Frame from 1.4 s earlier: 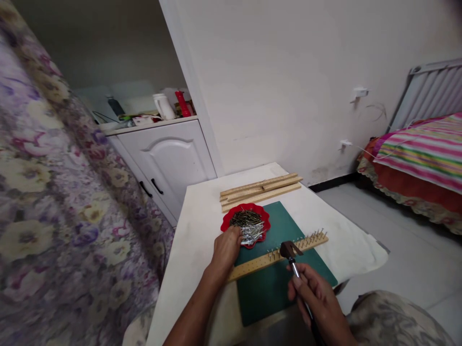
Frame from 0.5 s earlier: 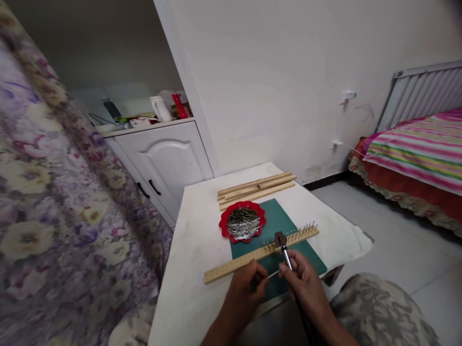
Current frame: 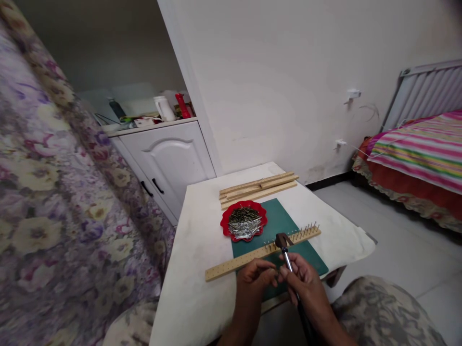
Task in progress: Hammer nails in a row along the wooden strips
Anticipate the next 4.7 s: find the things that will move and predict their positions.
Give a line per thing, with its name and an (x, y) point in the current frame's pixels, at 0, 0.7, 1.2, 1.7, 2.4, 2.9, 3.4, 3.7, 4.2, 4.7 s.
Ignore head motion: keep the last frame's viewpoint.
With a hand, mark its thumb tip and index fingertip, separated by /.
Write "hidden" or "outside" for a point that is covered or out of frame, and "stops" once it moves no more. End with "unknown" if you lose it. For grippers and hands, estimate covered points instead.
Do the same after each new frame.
claw hammer with black handle: (290, 269) (297, 268) (295, 267) (273, 264) (286, 264) (292, 251) (286, 259) (278, 260) stops
silver nail: (276, 271) (260, 245) (261, 245) (259, 246) (260, 247) hidden hidden hidden hidden hidden
left hand: (275, 272)/(275, 271) (261, 244)/(264, 247) (261, 245)/(265, 248) (258, 249)/(263, 254) (258, 252)/(262, 249) (257, 258)/(258, 252) (231, 237)/(236, 237) (236, 231)/(239, 233) stops
right hand: (281, 264)/(281, 260) (288, 261)/(289, 259) (287, 261)/(287, 260) (265, 258)/(264, 260) (281, 258)/(279, 258) (284, 238)/(282, 240) (281, 255)/(279, 256) (273, 256)/(273, 258) stops

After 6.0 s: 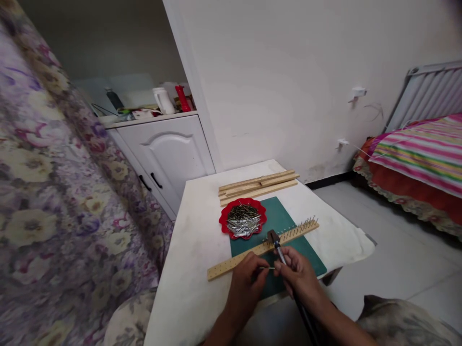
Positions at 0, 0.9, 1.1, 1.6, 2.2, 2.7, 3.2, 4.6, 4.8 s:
claw hammer with black handle: (285, 265) (295, 265) (294, 265) (291, 264) (289, 264) (281, 264) (278, 266) (282, 265) (283, 266)
silver nail: (268, 268) (262, 243) (262, 243) (262, 243) (262, 244) (262, 247) (261, 247) hidden hidden
left hand: (268, 271)/(270, 275) (263, 245)/(265, 248) (262, 245)/(265, 248) (262, 246)/(265, 248) (262, 247)/(266, 249) (261, 250)/(265, 253) (260, 251)/(264, 254) (239, 232)/(241, 233) (239, 230)/(241, 233)
right hand: (273, 259)/(276, 257) (284, 255)/(285, 257) (283, 255)/(284, 257) (282, 256)/(284, 259) (281, 257)/(282, 260) (274, 258)/(273, 262) stops

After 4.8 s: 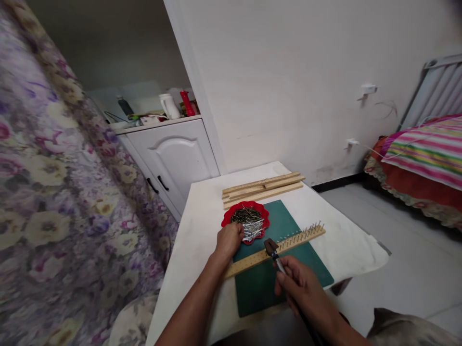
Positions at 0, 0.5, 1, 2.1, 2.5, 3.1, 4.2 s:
claw hammer with black handle: (284, 275) (287, 269) (287, 271) (292, 270) (290, 271) (273, 271) (295, 265)
silver nail: hidden (251, 235) (273, 274) (261, 250) (261, 249) (259, 250) hidden
left hand: (241, 235)/(243, 237) (250, 239)/(252, 241) (272, 277)/(275, 283) (259, 251)/(261, 254) (260, 251)/(262, 253) (258, 253)/(260, 256) (262, 270)/(261, 264)
right hand: (276, 270)/(274, 273) (274, 266)/(277, 263) (275, 269)/(276, 264) (280, 261)/(282, 261) (280, 263)/(279, 262) (264, 264)/(264, 266) (284, 255)/(286, 257)

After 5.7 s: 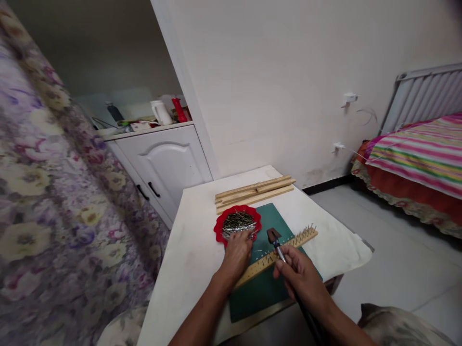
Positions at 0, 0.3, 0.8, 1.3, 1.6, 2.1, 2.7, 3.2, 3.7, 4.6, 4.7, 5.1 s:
claw hammer with black handle: (286, 264) (284, 264) (284, 264) (284, 265) (284, 265) (283, 265) (282, 272) (290, 267) (290, 268) (277, 288) (277, 288) (287, 276)
silver nail: hidden hidden hidden hidden hidden hidden (262, 273) (256, 266) stops
left hand: (250, 247)/(254, 247) (250, 249)/(253, 250) (251, 248)/(257, 246) (250, 248)/(256, 245) (253, 247)/(256, 249) (251, 261)/(255, 263) (263, 274)/(261, 275) (256, 268)/(258, 272) (257, 267)/(260, 271) (257, 270)/(258, 278) (257, 270)/(259, 278) (256, 273)/(256, 267)
right hand: (275, 258)/(276, 259) (274, 257)/(275, 260) (273, 258)/(275, 260) (274, 258)/(275, 259) (274, 258)/(275, 260) (271, 259)/(272, 258) (268, 268)/(272, 265) (279, 259)/(281, 260) (278, 260)/(281, 260) (267, 286)/(268, 291) (267, 285)/(268, 290) (278, 270)/(278, 271)

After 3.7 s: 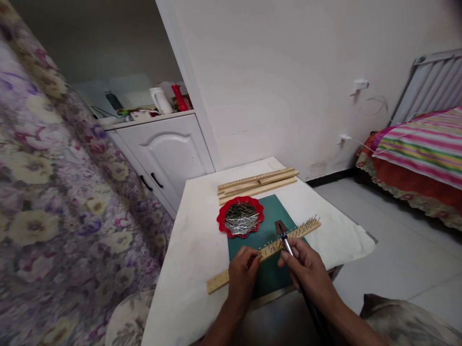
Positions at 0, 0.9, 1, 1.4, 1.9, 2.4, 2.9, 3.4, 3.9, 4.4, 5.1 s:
claw hammer with black handle: (293, 257) (279, 276) (280, 275) (290, 264) (314, 253) (311, 255) (306, 256) (306, 257) (308, 256) (301, 256) (304, 259)
wooden strip studded with nails: (266, 254) (266, 254) (266, 254) (265, 253) (264, 253) (257, 249) (252, 250) stops
left hand: (259, 256)/(262, 259) (259, 258)/(260, 266) (259, 258)/(260, 266) (257, 261)/(258, 255) (251, 265)/(252, 256) (240, 255)/(241, 249) (231, 250)/(234, 244) (246, 265)/(249, 261) (224, 253)/(227, 242) (221, 245)/(225, 236) (244, 256)/(247, 256)
right hand: (281, 249)/(283, 249) (270, 274)/(270, 278) (270, 273)/(270, 277) (281, 258)/(280, 259) (304, 236)/(301, 236) (301, 242)/(299, 242) (296, 244)/(295, 246) (295, 244)/(294, 245) (297, 245)/(296, 246) (290, 245)/(290, 246) (291, 247)/(290, 246)

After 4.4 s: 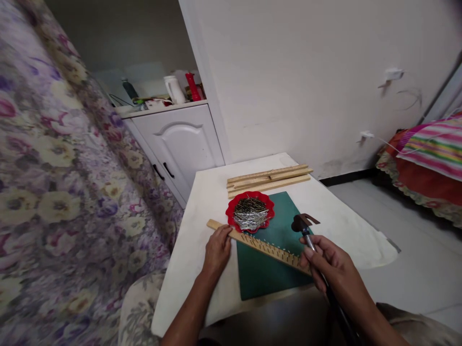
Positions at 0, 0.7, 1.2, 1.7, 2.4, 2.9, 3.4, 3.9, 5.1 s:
claw hammer with black handle: (316, 258) (319, 261) (318, 261) (313, 262) (289, 268) (268, 265) (266, 263) (295, 254) (328, 249)
left hand: (229, 238)/(233, 229) (252, 251)/(254, 250) (254, 249)/(256, 248) (252, 249)/(255, 246) (252, 250)/(255, 247) (253, 252)/(256, 251) (253, 252)/(257, 250) (223, 242)/(229, 228) (220, 256)/(224, 251)
right hand: (305, 245)/(304, 247) (306, 248)/(304, 246) (304, 248)/(304, 248) (300, 251)/(301, 253) (279, 260)/(279, 265) (258, 257)/(257, 261) (259, 256)/(258, 262) (288, 243)/(285, 243) (318, 231)/(312, 228)

